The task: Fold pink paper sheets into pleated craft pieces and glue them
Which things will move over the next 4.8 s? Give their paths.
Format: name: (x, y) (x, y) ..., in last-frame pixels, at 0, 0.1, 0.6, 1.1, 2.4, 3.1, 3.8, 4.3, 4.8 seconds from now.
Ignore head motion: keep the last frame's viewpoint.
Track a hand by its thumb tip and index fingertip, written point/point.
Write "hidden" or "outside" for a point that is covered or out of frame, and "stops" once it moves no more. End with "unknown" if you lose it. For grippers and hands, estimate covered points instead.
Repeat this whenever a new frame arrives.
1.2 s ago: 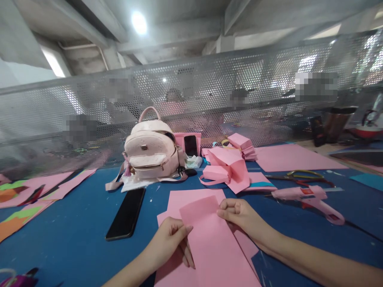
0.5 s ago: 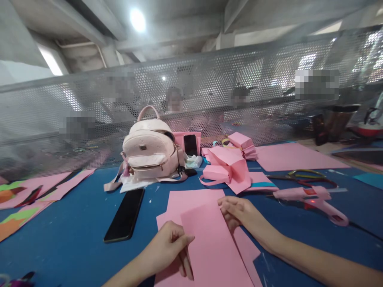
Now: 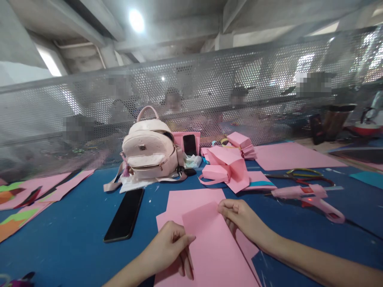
pink paper sheet: (214, 246) (214, 246) (216, 251) (205, 233) (203, 226) (199, 218) (195, 213) (192, 209) (184, 200)
left hand: (199, 232)/(191, 263) (199, 233)/(191, 265) (203, 238)/(193, 278) (185, 208)/(183, 238) (189, 215)/(184, 244) (197, 225)/(200, 262) (188, 212)/(195, 255) (180, 204)/(187, 239) (175, 198)/(177, 223)
right hand: (213, 209)/(224, 218) (213, 210)/(222, 217) (214, 204)/(223, 215) (214, 217)/(224, 226) unknown

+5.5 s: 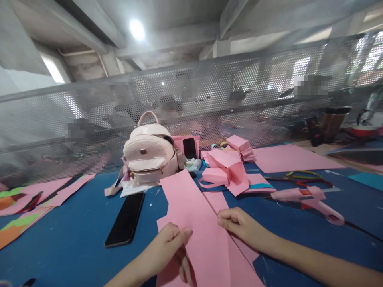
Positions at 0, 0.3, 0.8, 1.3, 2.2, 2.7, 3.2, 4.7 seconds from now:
pink paper sheet: (200, 230) (205, 236) (204, 238) (203, 243) (217, 248) (214, 253) (212, 249) (209, 252)
left hand: (195, 229)/(190, 274) (201, 241)/(187, 267) (182, 241)/(188, 213) (172, 249)/(188, 210) (205, 242)/(213, 227) (198, 230)/(204, 239) (195, 225)/(188, 251) (182, 225)/(175, 241)
right hand: (214, 221)/(230, 229) (213, 220)/(223, 226) (212, 231)/(224, 233) (213, 239)/(215, 242) (217, 210)/(213, 208) (215, 220)/(215, 225) (214, 222)/(212, 213) (217, 272)/(197, 231)

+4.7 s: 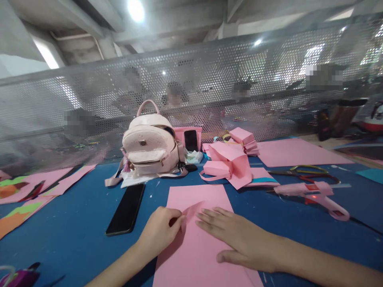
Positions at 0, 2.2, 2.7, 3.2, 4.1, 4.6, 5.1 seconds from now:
pink paper sheet: (209, 246) (213, 270) outside (238, 280) (219, 238) (216, 228) (209, 231)
left hand: (182, 218)/(175, 233) (177, 217)/(168, 239) outside/(218, 252) (177, 246)/(200, 221) (206, 278)/(216, 235) (205, 272)/(214, 229) (187, 217)/(189, 193)

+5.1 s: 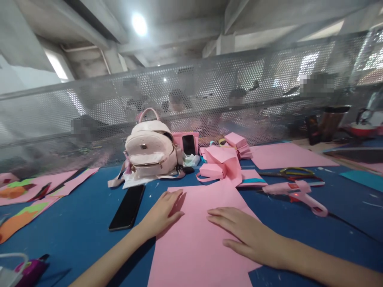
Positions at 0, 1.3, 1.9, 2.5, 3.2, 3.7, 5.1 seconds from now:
pink paper sheet: (200, 223) (216, 251) (213, 238) (206, 237) stops
left hand: (182, 212)/(184, 191) (180, 225)/(192, 216) (188, 235)/(202, 225) (174, 221)/(197, 215) (172, 225)/(194, 221) (173, 225)/(194, 221) (174, 229)/(198, 218)
right hand: (224, 244)/(208, 219) (227, 217)/(210, 213) (233, 229)/(210, 218) (236, 225)/(209, 214) (237, 223)/(210, 214) (235, 224)/(211, 215) (238, 223)/(212, 216)

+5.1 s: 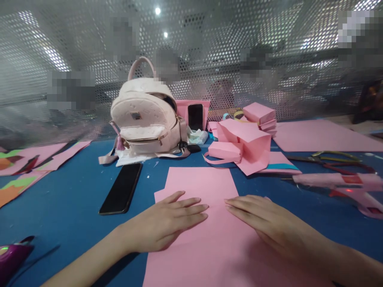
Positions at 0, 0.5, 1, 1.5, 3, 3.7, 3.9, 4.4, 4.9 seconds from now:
pink paper sheet: (218, 243) (218, 244) (218, 243) (218, 243) (222, 256) (221, 256) (221, 255) (221, 253) (222, 257)
left hand: (178, 227)/(212, 218) (179, 230)/(213, 218) (186, 234)/(214, 218) (182, 233)/(213, 218) (175, 229)/(209, 226) (175, 231)/(209, 227) (174, 231)/(209, 226) (175, 232)/(208, 232) (198, 249)/(213, 241)
right hand: (264, 223)/(227, 211) (263, 222)/(227, 211) (263, 223)/(227, 211) (265, 224)/(227, 212) (253, 225)/(226, 213) stops

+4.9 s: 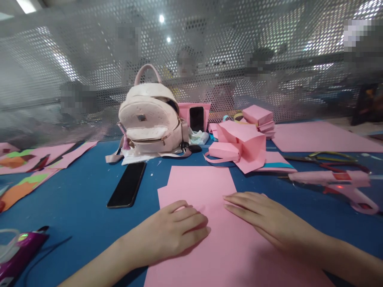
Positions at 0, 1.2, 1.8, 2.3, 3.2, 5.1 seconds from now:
pink paper sheet: (219, 243) (216, 249) (218, 252) (219, 259) (230, 248) (208, 248)
left hand: (197, 235)/(211, 229) (212, 270)/(206, 237) (217, 269)/(205, 240) (215, 272)/(208, 237) (217, 275)/(212, 239) (186, 151)/(190, 153)
right hand: (248, 219)/(224, 209) (191, 225)/(180, 215) (157, 235)/(150, 217) (168, 228)/(160, 212) (274, 211)/(256, 198) outside/(277, 279)

